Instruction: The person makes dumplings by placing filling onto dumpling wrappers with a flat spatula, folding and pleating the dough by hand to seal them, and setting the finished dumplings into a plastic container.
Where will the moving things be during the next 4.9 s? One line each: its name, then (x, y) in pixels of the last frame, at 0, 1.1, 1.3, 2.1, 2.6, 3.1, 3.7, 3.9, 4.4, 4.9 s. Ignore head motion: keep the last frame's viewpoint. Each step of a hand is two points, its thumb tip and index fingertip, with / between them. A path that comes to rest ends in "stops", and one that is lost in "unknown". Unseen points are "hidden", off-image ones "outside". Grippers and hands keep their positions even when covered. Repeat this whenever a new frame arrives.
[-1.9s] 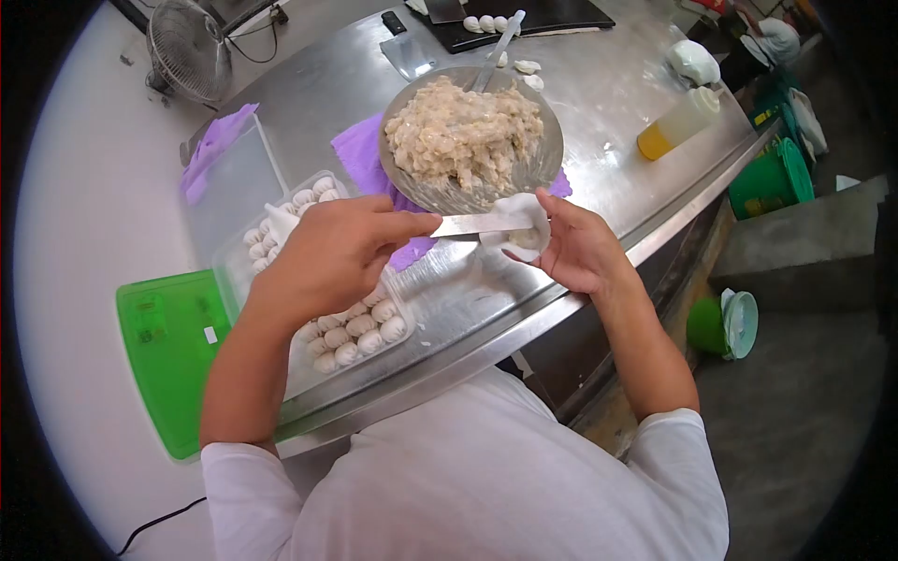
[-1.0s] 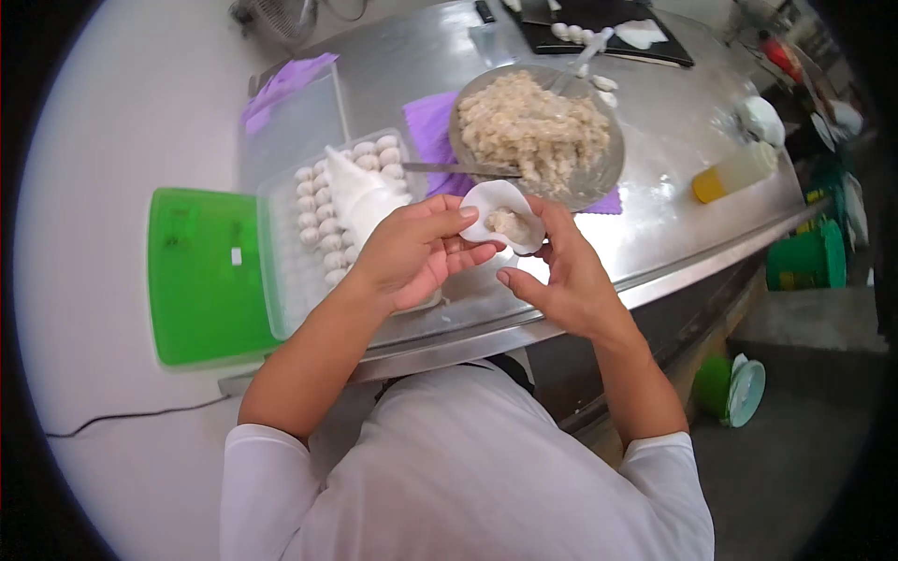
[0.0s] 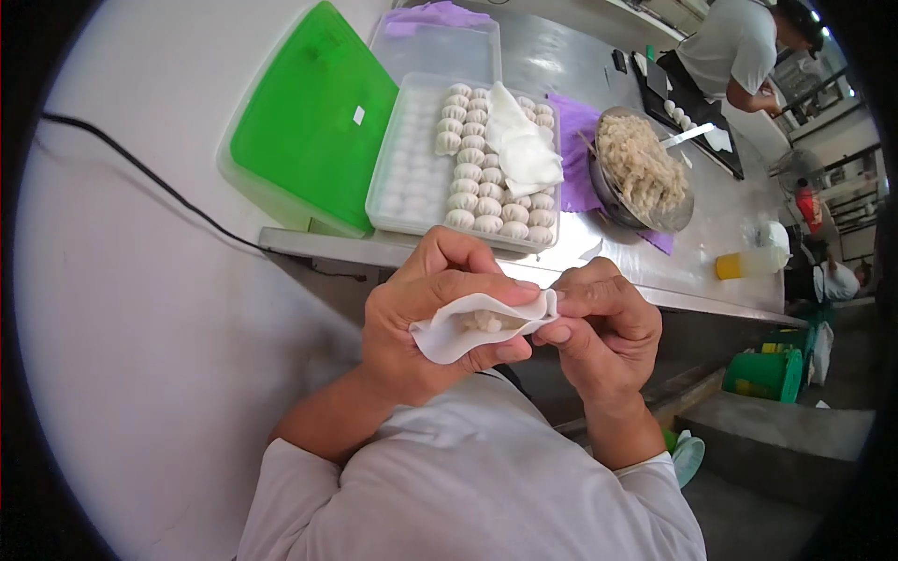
white dumpling wrapper with filling: (481, 324) (409, 371) (411, 365) (428, 346) (451, 344) (529, 318) (513, 200) (497, 182) (438, 128) (448, 152)
left hand: (527, 360)/(525, 291) (458, 419)/(436, 354) (449, 418)/(431, 353) (432, 384)/(422, 319) (447, 365)/(436, 319) (524, 323)/(522, 273) (513, 213)/(516, 173) (501, 200)/(504, 163) (439, 135)/(438, 113) (442, 156)/(449, 142)
right hand: (539, 339)/(555, 293) (461, 377)/(460, 355) (448, 376)/(456, 345) (445, 356)/(454, 330) (466, 351)/(475, 330) (533, 322)/(539, 296) (528, 194)/(534, 212) (518, 172)/(520, 197) (518, 139)/(514, 150) (527, 160)/(526, 168)

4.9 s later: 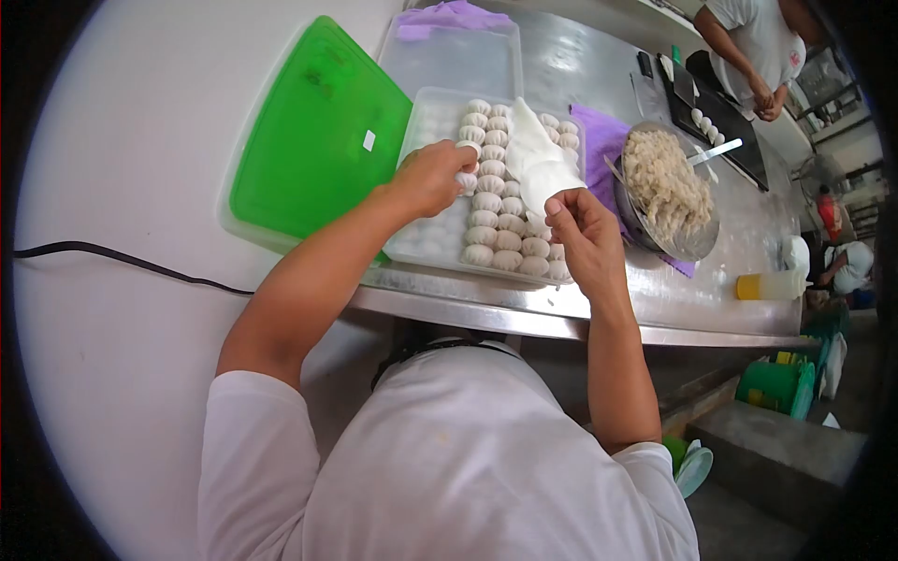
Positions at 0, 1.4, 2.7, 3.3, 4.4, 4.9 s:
flat metal spatula: (615, 171) (615, 171) (615, 171) (615, 171) (650, 201) (653, 198)
white dumpling wrapper: hidden (541, 193) (543, 200) (553, 196) (716, 297) (705, 290)
left hand: (459, 186)/(466, 171) (515, 185)/(502, 166) (540, 180)/(547, 178) (544, 186)/(556, 182) (625, 187)/(628, 184) (630, 187)/(635, 189)
right hand: (550, 202)/(549, 209) (557, 217)/(555, 201) (540, 182)/(555, 198) (553, 194)/(554, 196) (744, 293)/(725, 279) (731, 284)/(711, 269)

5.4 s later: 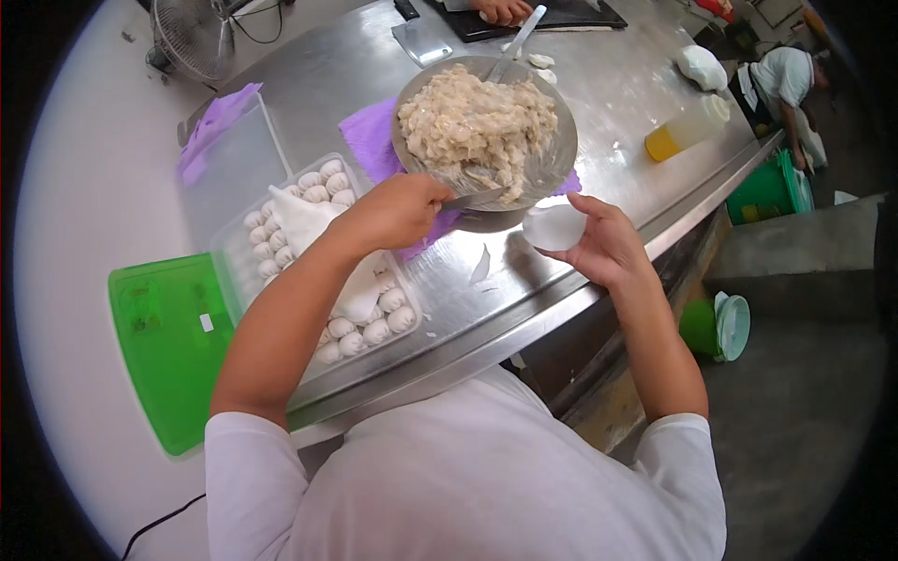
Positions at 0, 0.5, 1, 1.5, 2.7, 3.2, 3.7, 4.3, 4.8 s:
flat metal spatula: (471, 199) (467, 189) (493, 216) (518, 248) (580, 473) (581, 345) (470, 232) stops
white dumpling wrapper: (554, 227) (545, 210) (551, 222) (555, 239) (616, 452) (665, 425) (669, 438) (634, 472) (592, 557)
left hand: (429, 208)/(448, 202) (423, 202)/(438, 191) (415, 233)/(452, 213) (415, 244)/(466, 224) (502, 492)/(545, 482) (538, 392)/(555, 358) (657, 338)/(639, 331) (617, 504)/(624, 460) (612, 552)/(614, 549)
right hand: (572, 192)/(549, 194) (557, 186)/(545, 182) (572, 190)/(545, 193) (588, 210)/(545, 209) (650, 442)/(618, 428) (682, 416)/(665, 408) (692, 430)/(683, 419) (640, 479)/(649, 457) (609, 553)/(628, 533)

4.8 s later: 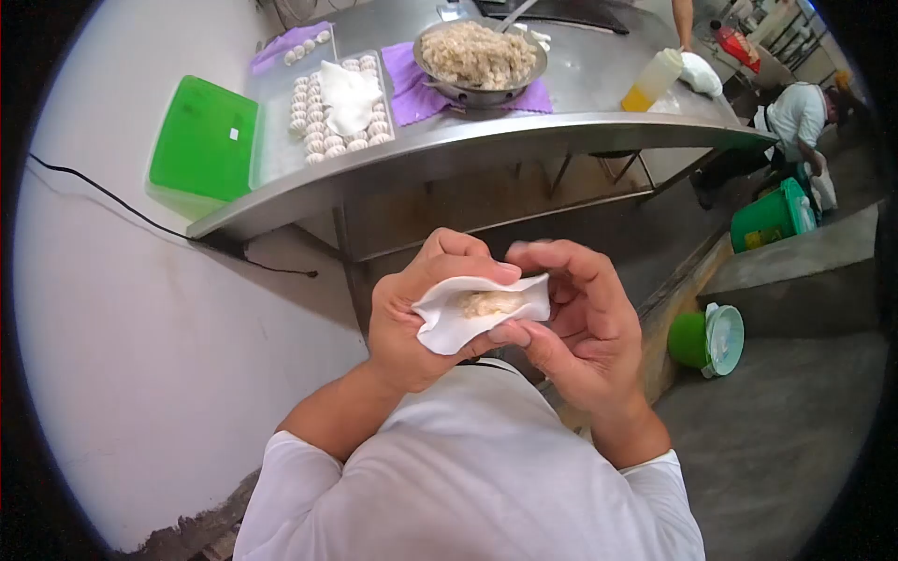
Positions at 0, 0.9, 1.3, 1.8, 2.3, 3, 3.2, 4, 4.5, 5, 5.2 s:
white dumpling wrapper: (480, 310) (306, 301) (321, 303) (316, 307) (308, 311) (278, 267) (284, 217) (284, 117) (265, 97) (262, 136) (282, 140)
left hand: (520, 336)/(513, 278) (284, 322)/(274, 270) (315, 338)/(300, 286) (299, 333)/(273, 294) (271, 346)/(263, 305) (235, 277)/(233, 249) (243, 230)/(246, 204) (255, 108)/(273, 96) (249, 95)/(252, 81) (254, 134)/(252, 123) (273, 138)/(271, 130)
right hand: (514, 336)/(534, 250) (315, 306)/(303, 281) (321, 304)/(303, 286) (322, 319)/(295, 303) (298, 331)/(273, 312) (255, 270)/(247, 252) (261, 211)/(259, 195) (277, 94)/(275, 86) (260, 74)/(274, 88) (297, 137)/(279, 100) (297, 122)/(287, 90)

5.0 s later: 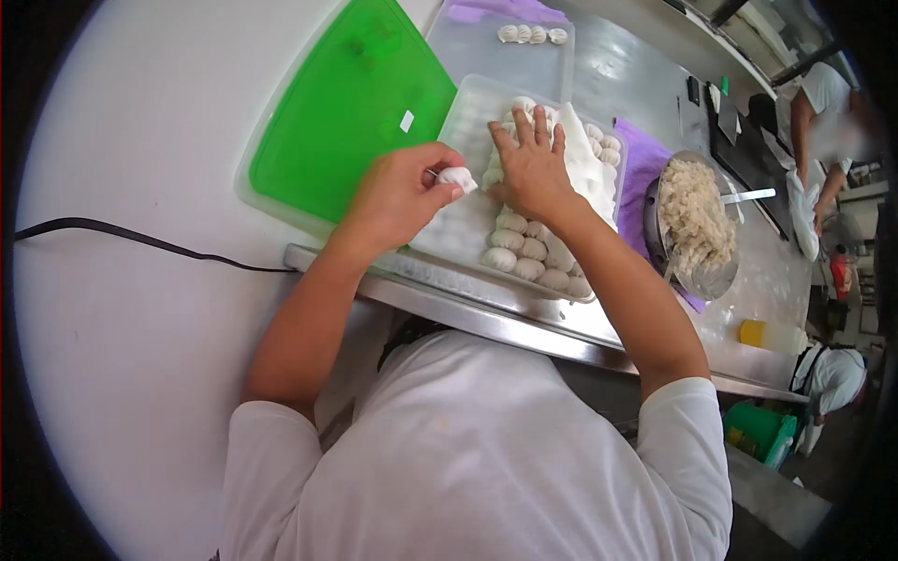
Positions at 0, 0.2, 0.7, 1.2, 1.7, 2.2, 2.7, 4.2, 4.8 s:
white dumpling wrapper: (456, 180) (476, 197) (496, 197) stops
bunch of three pleated dumplings: (523, 34) (523, 34) (523, 34) (523, 34) (523, 34) (530, 32) (546, 60) (474, 239) (480, 233)
left hand: (458, 192)/(459, 164) (475, 205)/(476, 186) (497, 211)/(501, 183) (493, 170)/(490, 140) (528, 39)/(528, 19) (532, 39)/(533, 27) (575, 40)/(561, 31) (472, 239)/(458, 207) (499, 225)/(476, 203)
right hand: (491, 193)/(495, 123) (504, 180)/(513, 118) (551, 160)/(566, 127) (587, 176)/(598, 149) (617, 196)/(625, 177) (619, 196)/(628, 174) (596, 213)/(606, 183) (508, 199)/(489, 187) (508, 194)/(492, 176)

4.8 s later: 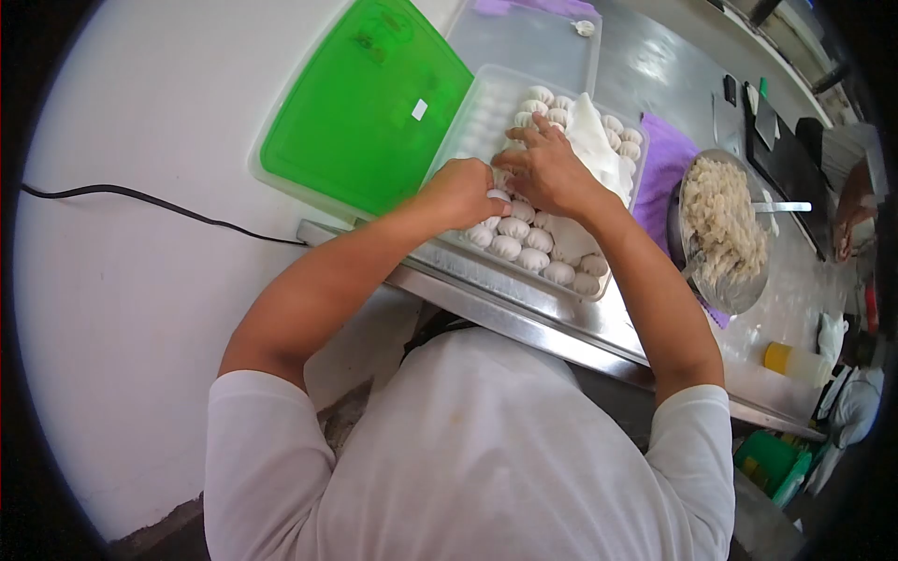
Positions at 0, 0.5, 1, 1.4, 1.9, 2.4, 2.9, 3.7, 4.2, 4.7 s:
white pleated dumpling: (584, 28) (584, 28) (584, 28) (584, 28) (584, 28) (579, 25) (518, 67) (520, 86) stops
left hand: (504, 213)/(485, 191) (463, 218)/(461, 198) (499, 209)/(481, 179) (525, 95)/(492, 98) (575, 11)/(575, 6) (579, 25)/(579, 8) (518, 72)/(517, 57) (519, 96)/(520, 76) (568, 139)/(558, 126) (562, 121)/(553, 112)
right hand: (516, 183)/(501, 164) (504, 199)/(488, 181) (620, 231)/(625, 203) (629, 261)/(638, 227) (642, 322)/(653, 315) (643, 321)/(650, 316) (627, 329)/(637, 321) (626, 313)/(635, 303) (590, 203)/(591, 189) (569, 205)/(559, 195)

